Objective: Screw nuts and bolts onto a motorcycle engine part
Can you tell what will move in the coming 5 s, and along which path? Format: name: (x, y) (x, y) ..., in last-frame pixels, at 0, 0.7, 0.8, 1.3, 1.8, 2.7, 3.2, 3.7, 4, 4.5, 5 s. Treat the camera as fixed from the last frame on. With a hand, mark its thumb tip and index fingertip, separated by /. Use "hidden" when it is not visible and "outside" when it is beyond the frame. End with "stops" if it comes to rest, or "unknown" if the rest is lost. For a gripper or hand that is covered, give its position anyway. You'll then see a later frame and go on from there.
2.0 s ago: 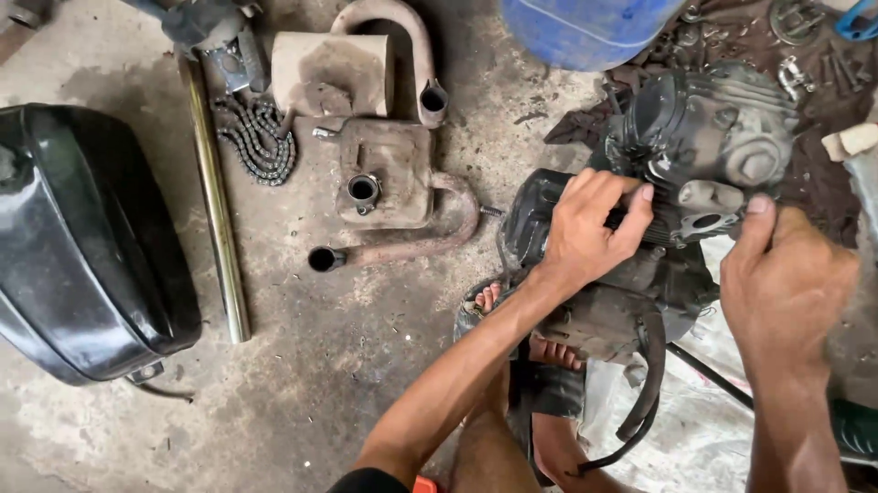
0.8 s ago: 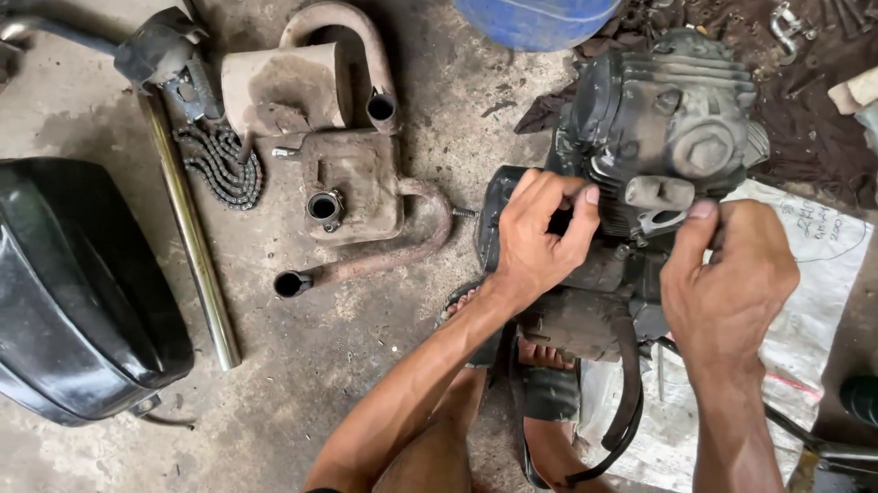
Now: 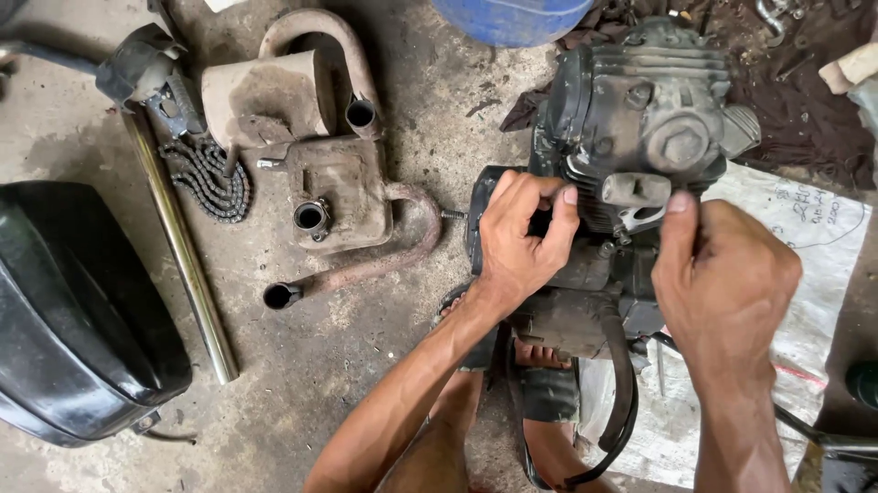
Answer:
dark grey motorcycle engine: (612, 208) (604, 207) (604, 206) (603, 207) (610, 208) (629, 200) (623, 205) stops
left hand: (568, 191)/(565, 203) (567, 191)/(563, 200) (566, 192)/(562, 200) (546, 173)/(550, 192) (549, 172)/(557, 188) (545, 172)/(557, 186) (553, 173)/(566, 186) stops
right hand: (682, 198)/(685, 250) (690, 187)/(676, 265) (681, 190)/(692, 222) (706, 187)/(699, 261) (683, 205)/(692, 216) (705, 188)/(696, 227) (718, 178)/(691, 234) (691, 191)/(695, 217) (701, 192)/(696, 217) (697, 192)/(688, 213) (708, 193)/(692, 224)

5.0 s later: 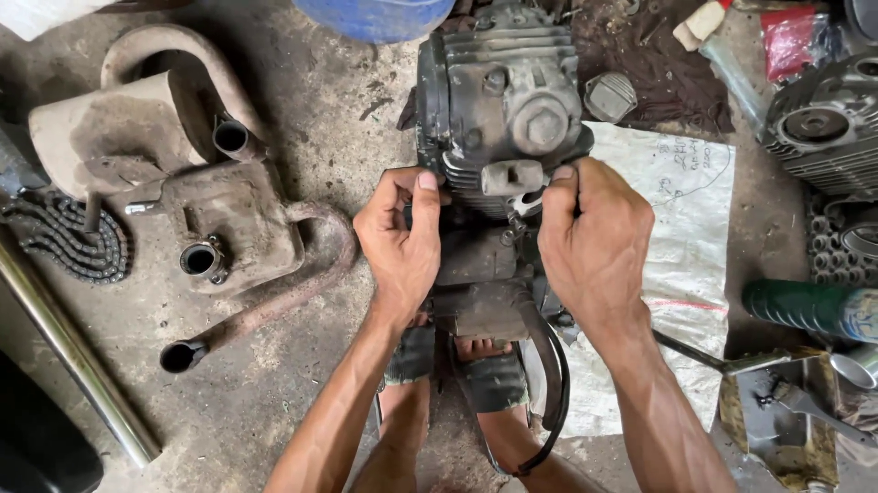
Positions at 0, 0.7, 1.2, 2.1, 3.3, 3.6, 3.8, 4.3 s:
dark grey motorcycle engine: (494, 199) (497, 198) (497, 197) (495, 193) (476, 201) (487, 199) stops
left hand: (424, 178)/(441, 186) (424, 179)/(440, 188) (425, 179)/(439, 185) (424, 179)/(434, 198) (370, 251)/(336, 214) (372, 256)/(351, 218) (375, 251)/(309, 221) (371, 254)/(352, 216)
right hand: (572, 172)/(565, 204) (587, 166)/(580, 196) (563, 181)/(560, 214) (558, 184)/(571, 198) (496, 295)/(538, 243) (497, 291)/(533, 241) (500, 296)/(513, 255) (501, 298)/(548, 248)

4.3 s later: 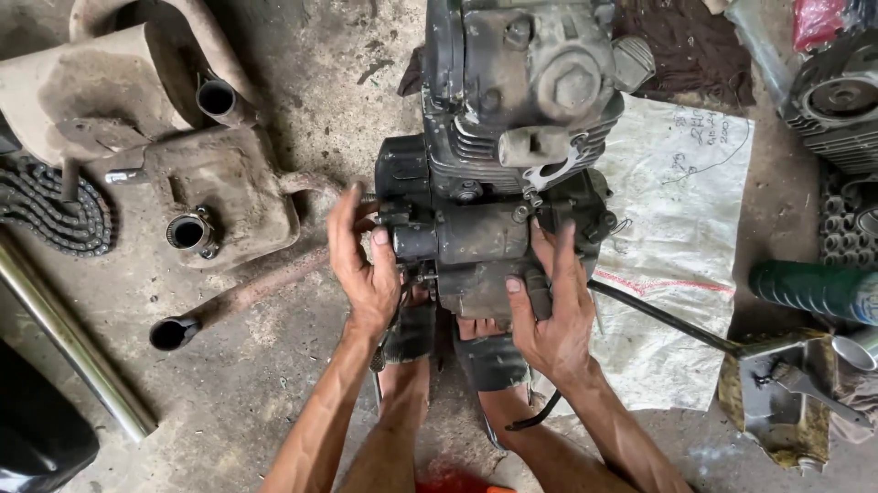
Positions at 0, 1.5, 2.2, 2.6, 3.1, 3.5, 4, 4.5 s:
dark grey motorcycle engine: (505, 167) (469, 182) (430, 198) (437, 185) (453, 181) (445, 187) (465, 186) (415, 226)
left hand: (375, 229)/(354, 187) (366, 237)/(326, 194) (367, 231)/(373, 219) (353, 226)/(369, 225) (371, 255)/(377, 248) (378, 272)/(383, 258) (410, 292)/(410, 271) (426, 373)/(419, 354)
right hand: (515, 279)/(571, 225) (497, 290)/(548, 234) (487, 297)/(501, 241) (502, 285)/(511, 246) (527, 281)/(530, 247) (523, 282)/(527, 240) (561, 259)/(551, 215) (562, 228)/(625, 194)

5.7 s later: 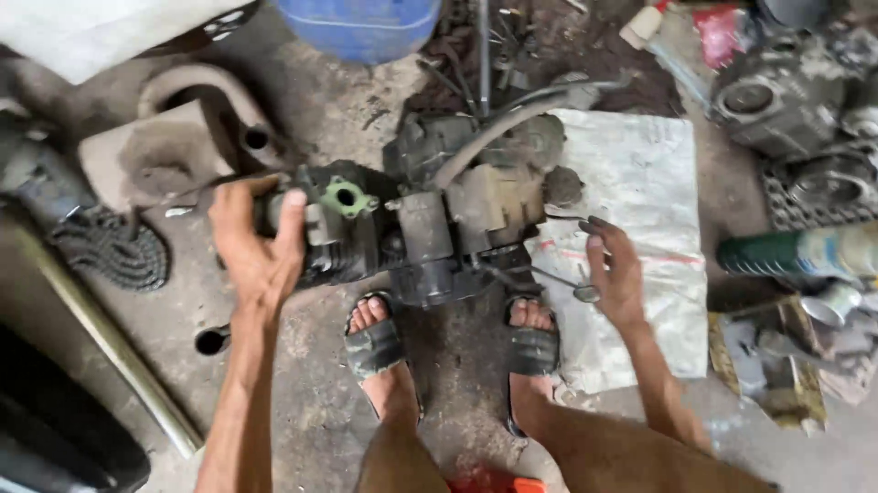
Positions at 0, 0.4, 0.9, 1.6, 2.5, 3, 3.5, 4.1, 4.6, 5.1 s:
dark grey motorcycle engine: (405, 212) (417, 224) (449, 235) (445, 238) (429, 254) (392, 269) (383, 263) (386, 262) (393, 259) (388, 268)
rusty flat box muffler with curved pipe: (248, 232) (248, 232) (248, 232) (248, 232) (248, 232) (248, 232) (277, 226) (304, 224) (332, 219) (329, 221)
left hand: (298, 198)/(277, 181) (317, 203)/(295, 197) (447, 154)/(408, 140) (419, 185)/(412, 173) (435, 225)/(424, 214) (255, 263)/(276, 282) (367, 263)/(362, 254) (385, 267)/(390, 255) (419, 250)/(410, 264) (409, 260)/(408, 269)
right hand: (594, 236)/(584, 223) (548, 276)/(552, 268) (573, 278)/(574, 280) (583, 274)/(580, 271) (581, 263)/(580, 255) (330, 300)/(294, 201) (380, 296)/(315, 186) (388, 291)/(319, 187) (399, 289)/(336, 183) (408, 303)/(340, 204)

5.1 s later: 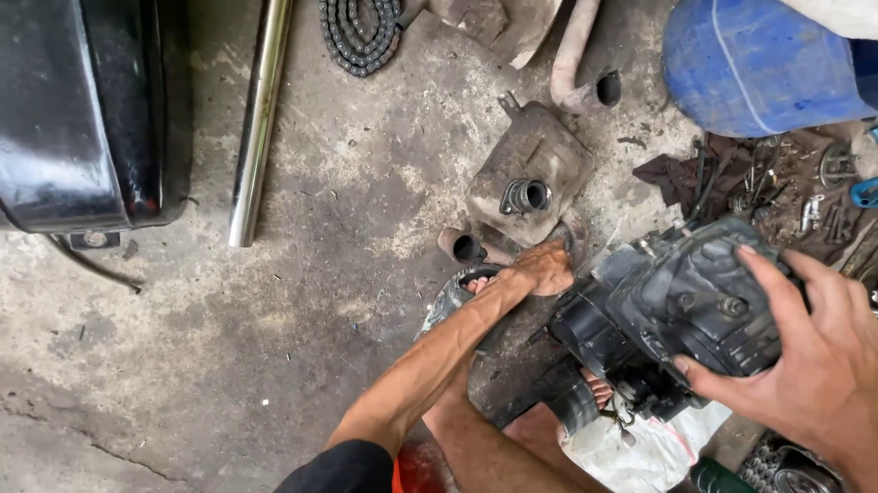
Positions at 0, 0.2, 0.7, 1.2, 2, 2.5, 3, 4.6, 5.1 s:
dark grey motorcycle engine: (672, 318) (667, 320) (671, 325) (675, 331) (718, 393) (713, 357) (752, 407) outside outside
rusty flat box muffler with curved pipe: (530, 175) (531, 176) (545, 186) (546, 211) stops
left hand: (566, 276)/(555, 281) (556, 282)/(551, 289) (568, 273)/(574, 264) (509, 288)/(517, 264) (285, 476)/(301, 419) unknown
right hand: (684, 370)/(746, 251) (688, 376)/(745, 252) (685, 389)/(751, 269) (679, 371)/(758, 253) (765, 432)/outside (663, 443)/(644, 441) (624, 469)/(699, 458) (743, 462)/(798, 439) (565, 435)/(594, 429)

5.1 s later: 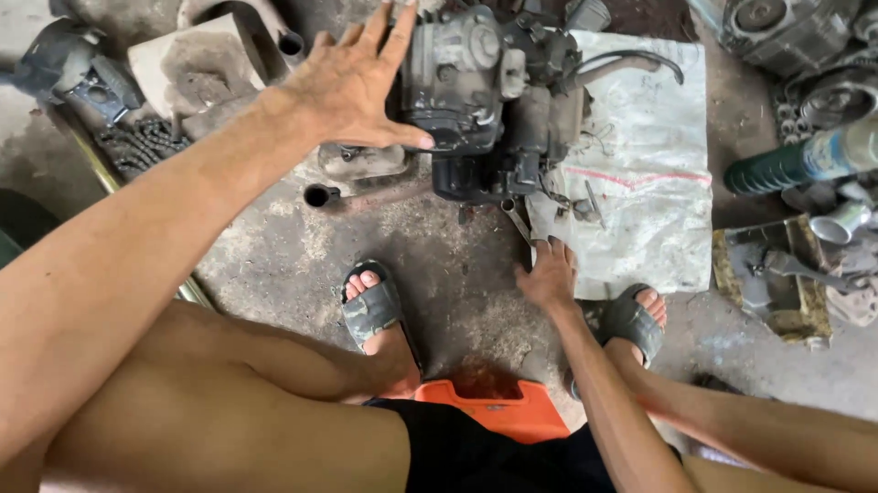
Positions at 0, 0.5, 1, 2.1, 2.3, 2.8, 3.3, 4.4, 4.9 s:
dark grey motorcycle engine: (487, 107) (547, 117) (646, 135) outside outside outside outside outside hidden
right hand: (515, 266)/(539, 242) (538, 266)/(550, 258) (539, 263)/(554, 255) (591, 291)/(598, 280) (599, 297)/(602, 289) (605, 285)/(610, 275) (628, 304)/(635, 299) outside outside

